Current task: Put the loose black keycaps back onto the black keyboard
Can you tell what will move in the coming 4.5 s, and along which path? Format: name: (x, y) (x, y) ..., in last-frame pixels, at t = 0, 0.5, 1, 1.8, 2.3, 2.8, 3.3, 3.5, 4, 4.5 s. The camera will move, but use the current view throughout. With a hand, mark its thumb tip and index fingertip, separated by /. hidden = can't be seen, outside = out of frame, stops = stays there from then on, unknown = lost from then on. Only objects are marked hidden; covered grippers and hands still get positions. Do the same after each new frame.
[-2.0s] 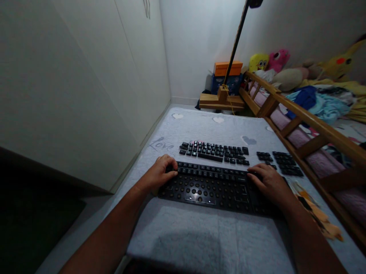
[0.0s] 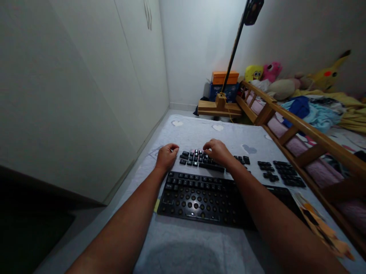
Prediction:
small black keycap: (196, 151) (196, 151) (195, 148) (182, 186) (181, 184) (180, 183) (181, 183) (181, 183) hidden hidden
right hand: (206, 151)/(204, 151) (196, 151)/(198, 150) (196, 147)/(195, 147) (183, 186)/(182, 188) (181, 186)/(181, 188) (181, 185)/(182, 185) (181, 184)/(182, 184) (181, 184)/(182, 184) (182, 184)/(180, 186) (182, 185)/(179, 187)

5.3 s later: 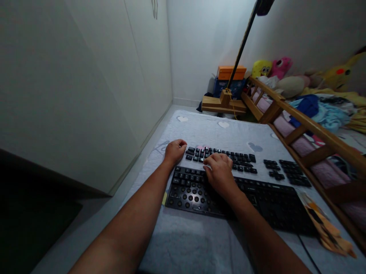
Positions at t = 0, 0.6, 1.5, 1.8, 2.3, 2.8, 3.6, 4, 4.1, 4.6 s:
small black keycap: hidden (206, 148) (202, 151) (195, 182) (194, 181) (192, 179) stops
right hand: (205, 166)/(203, 165) (207, 147)/(207, 146) (206, 151)/(204, 152) (197, 183)/(195, 184) (195, 182)/(194, 184) (193, 181)/(192, 184) (192, 182)/(192, 183) (193, 180)/(193, 182) (193, 180)/(193, 181) (193, 181)/(191, 184)

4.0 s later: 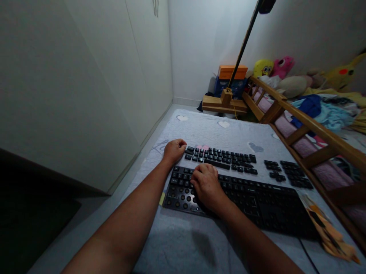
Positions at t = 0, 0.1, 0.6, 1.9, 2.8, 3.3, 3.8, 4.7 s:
small black keycap: hidden hidden hidden (210, 149) (202, 180) (198, 183) (198, 181) (197, 180)
right hand: (192, 180)/(191, 182) (192, 180)/(191, 181) (191, 181)/(190, 184) (211, 149)/(210, 148) (205, 180)/(202, 181) (200, 183)/(198, 186) (200, 182)/(198, 184) (200, 181)/(198, 182)

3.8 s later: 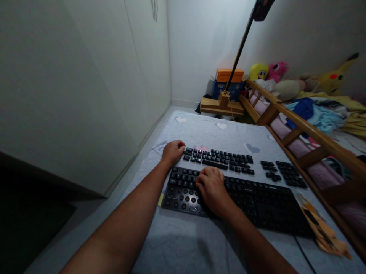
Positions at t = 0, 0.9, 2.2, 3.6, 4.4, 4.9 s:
right hand: (198, 183)/(196, 185) (198, 181)/(196, 183) (196, 187)/(194, 188) (203, 182)/(197, 181) (214, 150)/(213, 150) (212, 150)/(211, 150)

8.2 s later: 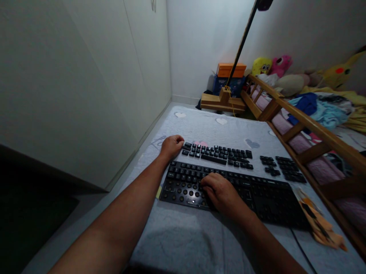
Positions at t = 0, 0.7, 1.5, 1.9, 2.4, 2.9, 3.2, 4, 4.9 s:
right hand: (206, 187)/(200, 188) (206, 188)/(200, 186) (204, 183)/(200, 178) (203, 182)/(201, 180) (202, 182)/(201, 183) (202, 183)/(198, 180) (202, 182)/(199, 182) (202, 182)/(198, 183) (201, 182)/(198, 186)

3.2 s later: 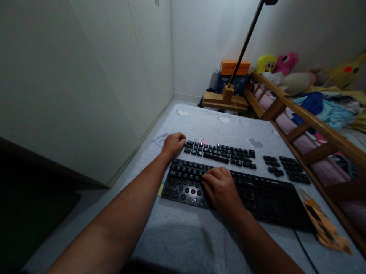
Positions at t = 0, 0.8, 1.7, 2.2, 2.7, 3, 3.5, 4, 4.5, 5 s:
small black keycap: hidden hidden hidden hidden (218, 147) (217, 146) (216, 143) (210, 176) (207, 177) (207, 181)
right hand: (204, 181)/(201, 180) (204, 180)/(200, 182) (203, 181)/(200, 185) (225, 153)/(221, 152) (219, 146)/(218, 146) (218, 146)/(217, 145) (219, 143)/(217, 143) (213, 178)/(209, 179) (210, 177)/(206, 179) (208, 182)/(206, 181)

